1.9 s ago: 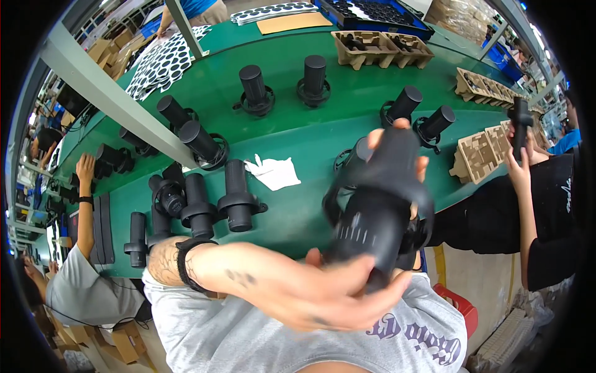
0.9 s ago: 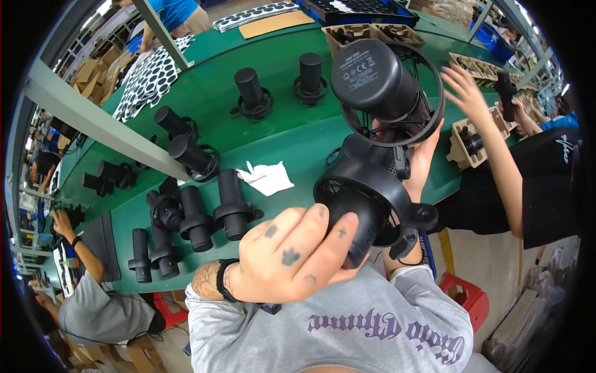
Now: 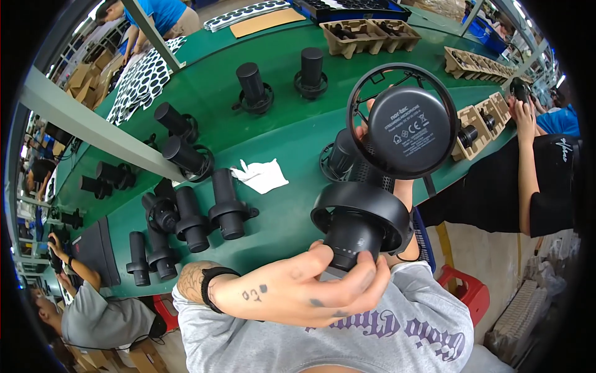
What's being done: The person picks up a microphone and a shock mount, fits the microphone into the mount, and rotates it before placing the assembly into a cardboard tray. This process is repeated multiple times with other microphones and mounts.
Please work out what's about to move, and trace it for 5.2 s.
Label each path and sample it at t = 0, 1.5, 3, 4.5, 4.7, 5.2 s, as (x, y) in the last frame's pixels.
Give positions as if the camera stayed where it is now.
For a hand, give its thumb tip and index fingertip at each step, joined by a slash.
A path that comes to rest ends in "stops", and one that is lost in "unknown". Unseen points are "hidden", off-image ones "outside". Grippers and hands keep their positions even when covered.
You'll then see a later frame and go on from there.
black microphone with shock mount: (404, 126) (387, 112) (380, 118) stops
black microphone with shock mount: (361, 213) (409, 143) (410, 156) stops
black microphone with shock mount: (252, 89) (252, 89) (246, 74) (305, 193) (310, 198) (301, 189)
black microphone with shock mount: (311, 73) (311, 73) (292, 89) (340, 251) (341, 259) (330, 255)
left hand: (328, 264)/(349, 267) (224, 232)/(230, 220) (219, 226)/(226, 212) (278, 270)/(297, 278) (274, 264)/(292, 276) (273, 247)/(281, 240)
right hand: (422, 124)/(387, 92) (394, 111)/(402, 89) (279, 66)/(267, 41) (364, 151)/(315, 115) (371, 161)/(323, 122) (363, 168)/(325, 110)

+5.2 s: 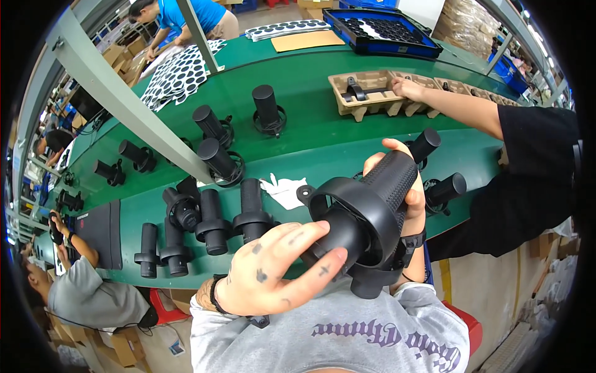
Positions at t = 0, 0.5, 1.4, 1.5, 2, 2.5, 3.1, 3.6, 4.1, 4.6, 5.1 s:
black microphone with shock mount: (363, 207) (364, 216) (411, 101) (416, 102) (418, 103) (405, 115) (436, 152) (461, 158) (434, 160) (438, 176) (477, 107)
black microphone with shock mount: (374, 274) (381, 275) (374, 205) (376, 203) (379, 211) (377, 235) (391, 241) (421, 236) (380, 215) (387, 230) (491, 155)
left hand: (316, 262)/(337, 254) (326, 273)/(350, 285) (352, 249)/(358, 218) (352, 252)/(362, 226) (339, 253)/(377, 269) (350, 281)/(373, 286) (365, 289)/(379, 288) (420, 303)/(419, 295) (347, 245)/(368, 254) (304, 247)/(309, 253) (262, 245)/(271, 239)
right hand: (415, 195)/(380, 136) (421, 184)/(368, 139) (450, 144)/(414, 126) (449, 145)/(415, 125) (447, 143)/(412, 124) (434, 146)/(392, 132) (429, 160)/(401, 135) (433, 157)/(413, 126) (486, 171)/(464, 138) (511, 180)/(483, 132) (479, 102)/(489, 84)

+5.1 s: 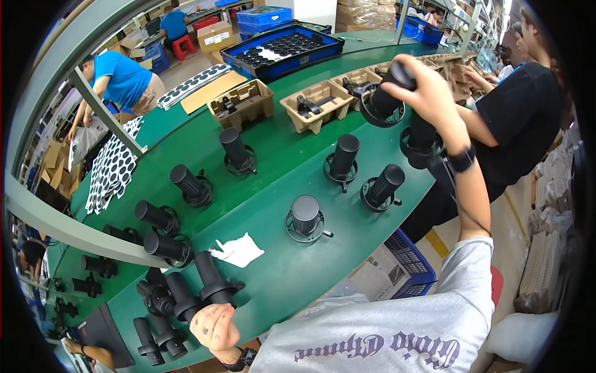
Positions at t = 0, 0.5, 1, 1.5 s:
black microphone with shock mount: (387, 96) (374, 138) (375, 140) hidden
black microphone with shock mount: (421, 140) (398, 155) (405, 175) hidden
left hand: (225, 316)/(228, 310) (226, 308)/(229, 302) (237, 299)/(240, 292) (224, 304)/(225, 298)
right hand: (389, 88)/(396, 61) (371, 132)/(376, 109) (403, 147)/(406, 130) (305, 151)/(295, 130)

